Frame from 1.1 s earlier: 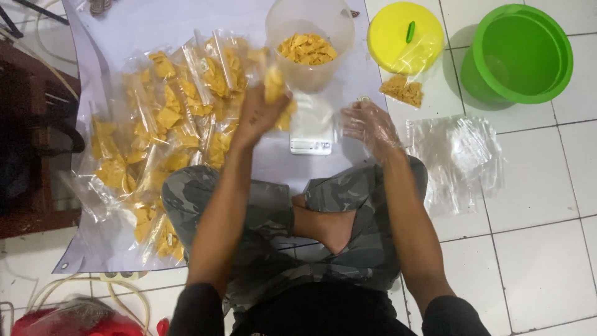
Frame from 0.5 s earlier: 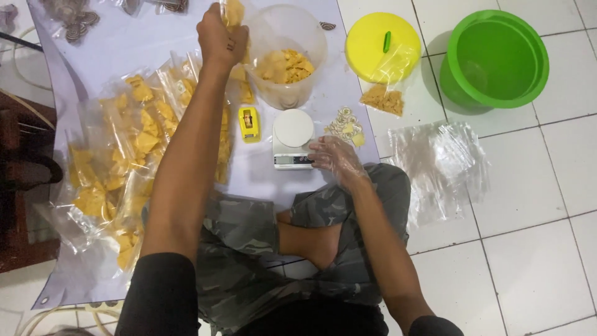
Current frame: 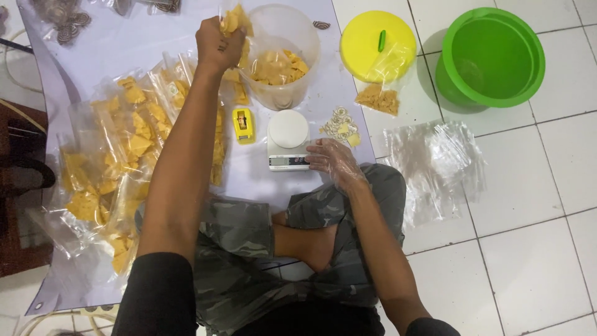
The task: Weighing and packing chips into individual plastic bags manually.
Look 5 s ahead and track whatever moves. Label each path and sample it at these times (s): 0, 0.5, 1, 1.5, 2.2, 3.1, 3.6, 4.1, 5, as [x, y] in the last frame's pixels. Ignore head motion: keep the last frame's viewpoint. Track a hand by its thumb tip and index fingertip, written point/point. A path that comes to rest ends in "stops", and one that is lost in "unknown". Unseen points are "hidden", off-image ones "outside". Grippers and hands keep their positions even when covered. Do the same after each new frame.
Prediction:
clear plastic bag of yellow chips: [243, 35] [242, 32] [240, 32] [245, 33] [255, 92] [298, 175] [297, 171] [295, 137] [292, 135]
left hand: [241, 27]/[235, 35] [232, 28]/[231, 29] [236, 31]/[234, 36] [239, 29]/[236, 33] [238, 83]/[246, 71] [286, 170]/[285, 154] [274, 161]/[277, 158] [269, 141]/[276, 141] [269, 151]/[266, 143]
right hand: [322, 139]/[315, 144] [321, 141]/[315, 145] [319, 141]/[314, 144] [320, 141]/[315, 144] [328, 152]/[324, 127] [310, 174]/[303, 170] [317, 166]/[315, 161] [316, 145]/[310, 136] [317, 169]/[310, 149]

